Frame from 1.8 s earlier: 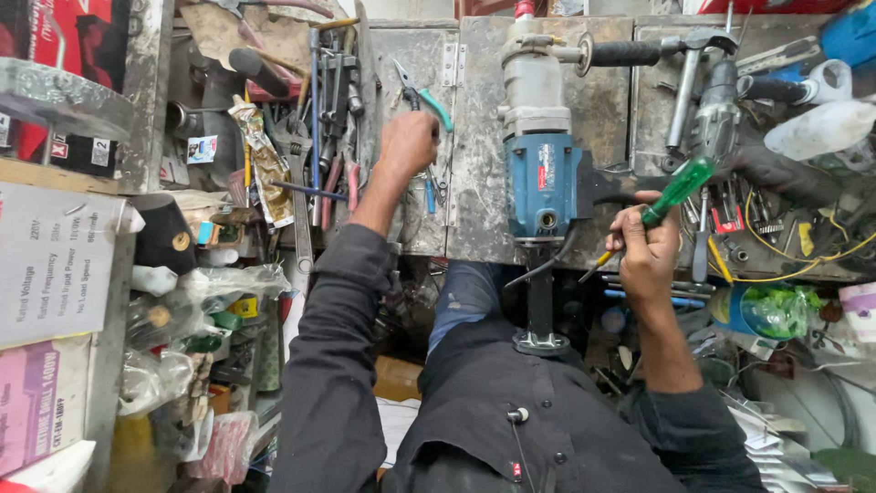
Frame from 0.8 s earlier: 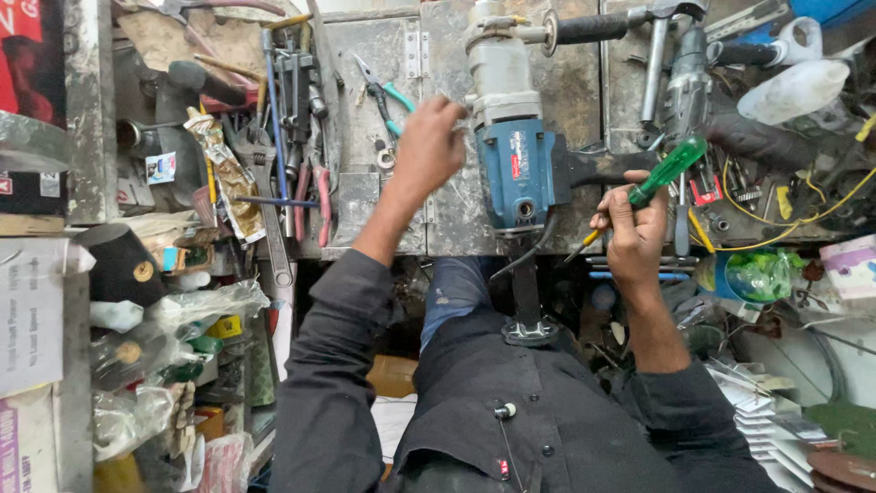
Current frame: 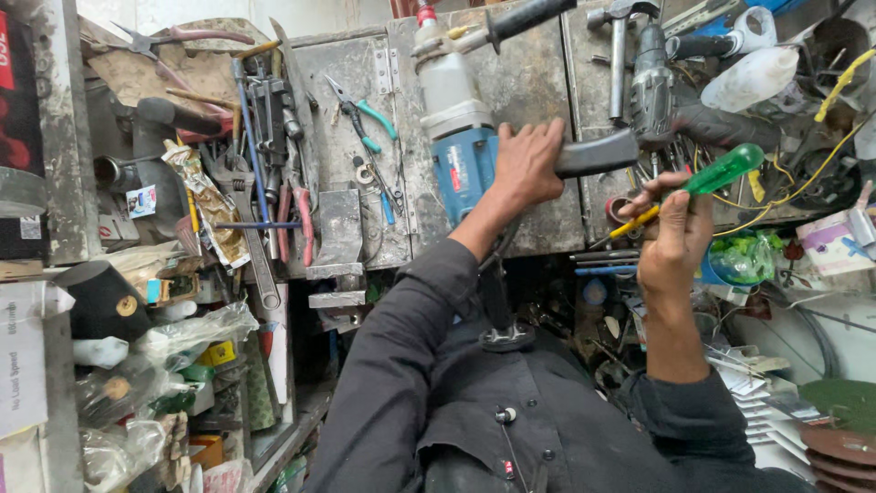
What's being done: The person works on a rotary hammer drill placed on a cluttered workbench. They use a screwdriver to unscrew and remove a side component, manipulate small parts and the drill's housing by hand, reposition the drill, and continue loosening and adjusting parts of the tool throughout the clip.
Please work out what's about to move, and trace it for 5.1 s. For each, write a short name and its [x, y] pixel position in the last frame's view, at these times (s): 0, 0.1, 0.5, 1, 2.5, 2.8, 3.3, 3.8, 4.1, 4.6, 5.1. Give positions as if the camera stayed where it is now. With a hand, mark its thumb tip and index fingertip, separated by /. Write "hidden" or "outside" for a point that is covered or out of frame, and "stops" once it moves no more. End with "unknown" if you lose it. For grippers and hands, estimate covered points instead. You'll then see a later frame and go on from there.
large blue and grey rotary hammer drill: [461, 140] [453, 143] [447, 135] [497, 104] [457, 140] [449, 145] stops
green-handled screwdriver with yellow shaft: [680, 196] [685, 201] [704, 199] [684, 155] [510, 209] [470, 213] [456, 220] [465, 210] [470, 212] [481, 217] [477, 222]
left hand: [549, 174]/[557, 134] [542, 183]/[544, 137] [505, 161]/[483, 125] [517, 134]/[502, 103] [407, 220]/[403, 207] [438, 234]/[422, 206] [462, 226]/[470, 210] [467, 222]/[453, 218] [462, 230]/[460, 213] [470, 227]/[479, 201] [476, 225]/[467, 212]
right hand: [680, 193]/[666, 180] [686, 198]/[673, 184] [697, 197]/[704, 179] [683, 151]/[712, 143] [494, 211]/[573, 163] [463, 208]/[485, 175] [458, 220]/[452, 191] [449, 224]/[467, 212] [454, 230]/[472, 216] [460, 228]/[471, 213] [459, 236]/[464, 194]

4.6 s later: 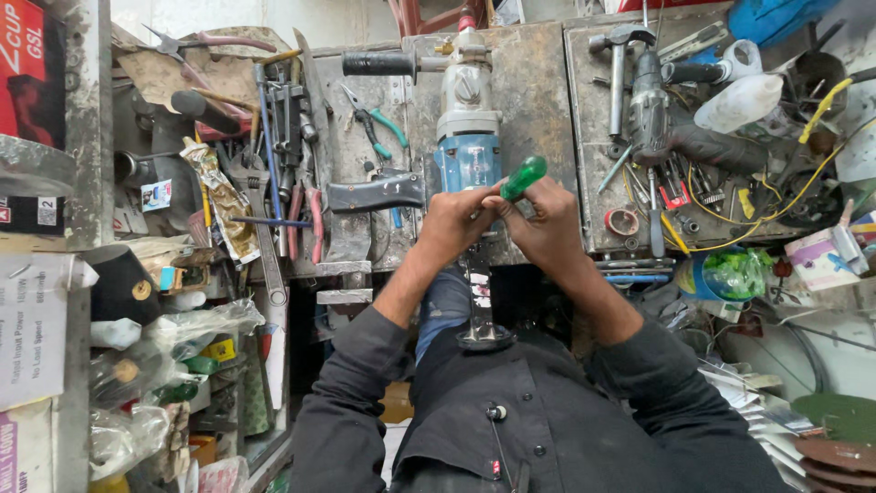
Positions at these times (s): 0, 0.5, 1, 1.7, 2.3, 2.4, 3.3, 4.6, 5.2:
green-handled screwdriver with yellow shaft: [511, 190] [507, 194] [508, 193] [518, 183] [602, 140] [583, 148] [527, 165] [520, 159] [520, 159]
small round black brush cap: hidden hidden hidden [481, 211] [420, 136] [389, 125] hidden hidden hidden
left hand: [494, 207]/[504, 181] [499, 206]/[491, 194] [498, 210]/[493, 194] [493, 225]/[489, 194] [418, 142]/[420, 137] [391, 130]/[395, 124] [411, 142]/[411, 136] [483, 206]/[493, 187] [374, 156]/[374, 149]
right hand: [490, 200]/[501, 186] [489, 208]/[498, 167] [493, 208]/[498, 166] [509, 191]/[513, 150] [586, 154]/[611, 115] [571, 158]/[587, 126] [519, 169]/[538, 150] [497, 187]/[498, 194] [642, 222]/[666, 213]

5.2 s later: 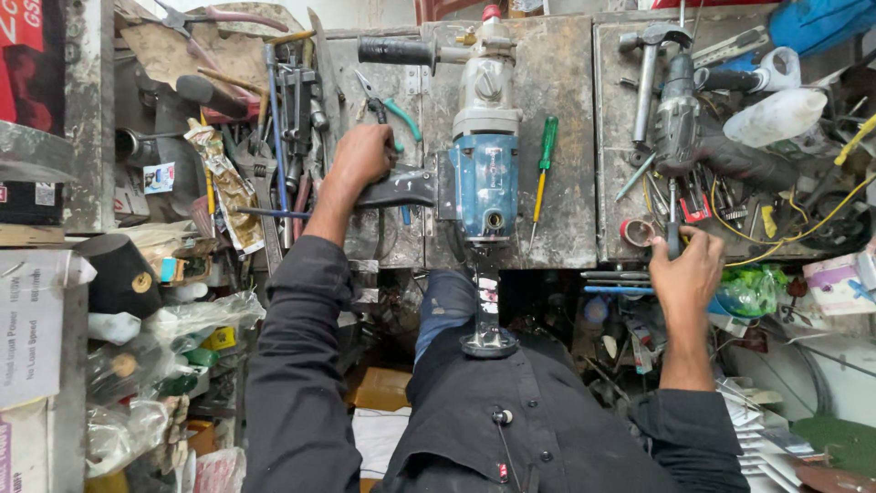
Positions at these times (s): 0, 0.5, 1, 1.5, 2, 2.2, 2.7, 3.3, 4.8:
black-handled socket driver: [673, 225] [672, 224] [535, 225] [521, 217] [518, 215] [517, 215] [520, 214] [513, 211] [545, 218]
left hand: [387, 155]/[387, 147] [399, 135]/[401, 128] [487, 161]/[475, 116] [487, 158]/[475, 111] [486, 158]/[474, 110] [485, 158]/[473, 110] [483, 159]/[473, 111] [481, 159]/[472, 110] [474, 157]/[465, 109]
right hand: [659, 241]/[685, 234] [670, 240]/[690, 232] [542, 238]/[539, 239] [529, 224]/[520, 230] [527, 222]/[518, 232] [526, 222]/[518, 231] [536, 215]/[513, 220] [525, 208]/[506, 232] [596, 208]/[599, 211]

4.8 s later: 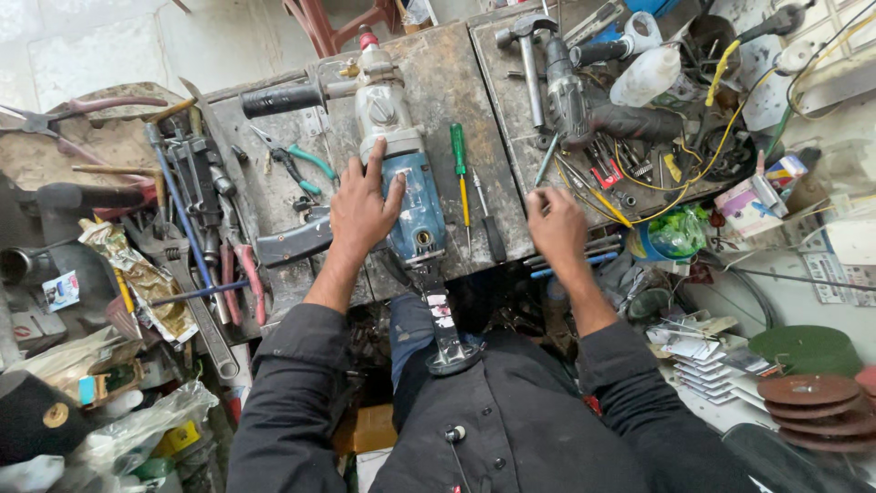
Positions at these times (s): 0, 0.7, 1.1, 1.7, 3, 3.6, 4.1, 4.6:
large blue and grey rotary hammer drill: [400, 160] [400, 160] [400, 160] [400, 160] [409, 168] [415, 169] [445, 153] [472, 126]
left hand: [402, 180]/[379, 137] [402, 178]/[379, 135] [402, 178]/[379, 136] [403, 177]/[380, 135] [374, 223]/[375, 194] [411, 211]/[380, 192] [411, 209]/[381, 205] [415, 188]/[393, 191]
right hand: [531, 195]/[535, 197] [577, 172]/[580, 168] [571, 173]/[577, 166] [579, 169]/[582, 167] [489, 204]/[492, 190] [451, 236]/[452, 188] [620, 199]/[626, 186] [644, 131]/[654, 98]

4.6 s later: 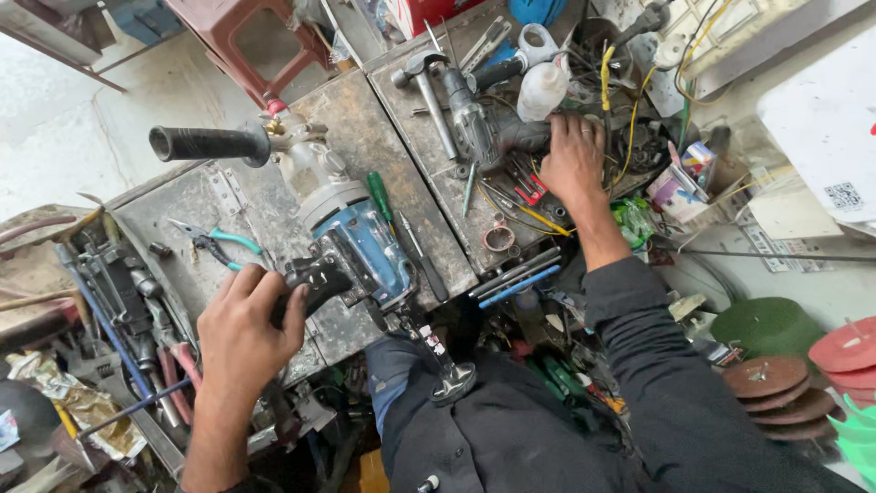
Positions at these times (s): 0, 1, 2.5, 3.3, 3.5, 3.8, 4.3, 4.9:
large blue and grey rotary hammer drill: [342, 216] [345, 195] [348, 189] [333, 187] [330, 186] [321, 181] [319, 179] [328, 209]
grey cordless drill: [490, 134] [439, 193] [427, 191] stops
translucent white plastic bottle: [542, 90] [542, 90] [539, 86] [538, 20] outside outside [471, 25] [471, 25]
left hand: [303, 287]/[280, 297] [328, 284]/[311, 241] [330, 278]/[313, 240] [328, 275]/[309, 236] [327, 274]/[309, 233] [324, 267]/[305, 227] [319, 269]/[301, 229] [320, 284]/[301, 251]
right hand: [555, 149]/[554, 117] [494, 226]/[499, 183] [515, 113]/[559, 64] [530, 26]/outside outside outside unknown

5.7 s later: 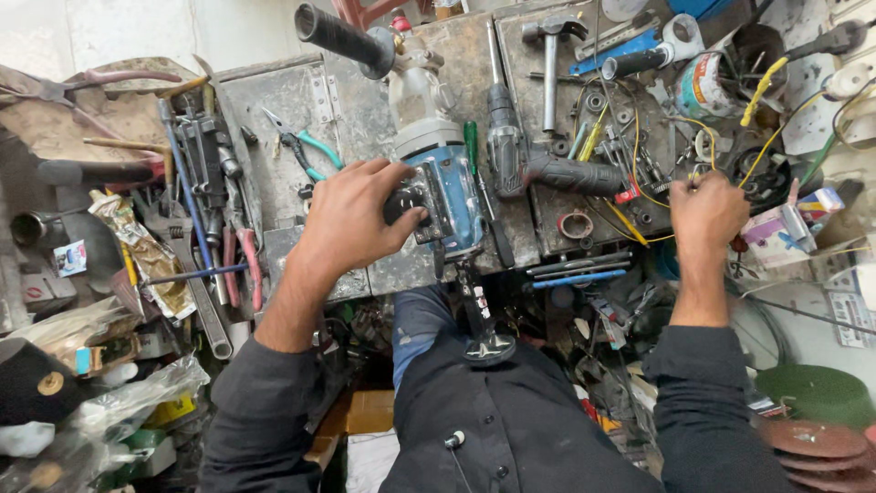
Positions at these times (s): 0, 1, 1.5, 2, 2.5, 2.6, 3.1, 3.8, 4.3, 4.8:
large blue and grey rotary hammer drill: [433, 153] [415, 167] [408, 165] [403, 163] stops
small metal hex key: hidden [534, 210] [486, 210] [600, 258] [598, 236] [573, 232] [463, 176] [458, 173] stops
left hand: [419, 215]/[408, 177] [342, 237]/[338, 215] [333, 241]/[327, 228] [333, 235]/[327, 226] [361, 205]/[341, 177] [387, 205]/[351, 155] [409, 220]/[359, 149] stops
right hand: [684, 181]/[696, 187] [536, 207]/[532, 196] [477, 211]/[477, 212] [583, 252]/[604, 243] [601, 234]/[592, 233] [574, 234]/[564, 233] [472, 167]/[469, 168] [466, 163]/[465, 161] [457, 167]/[458, 165] [457, 165]/[458, 164]

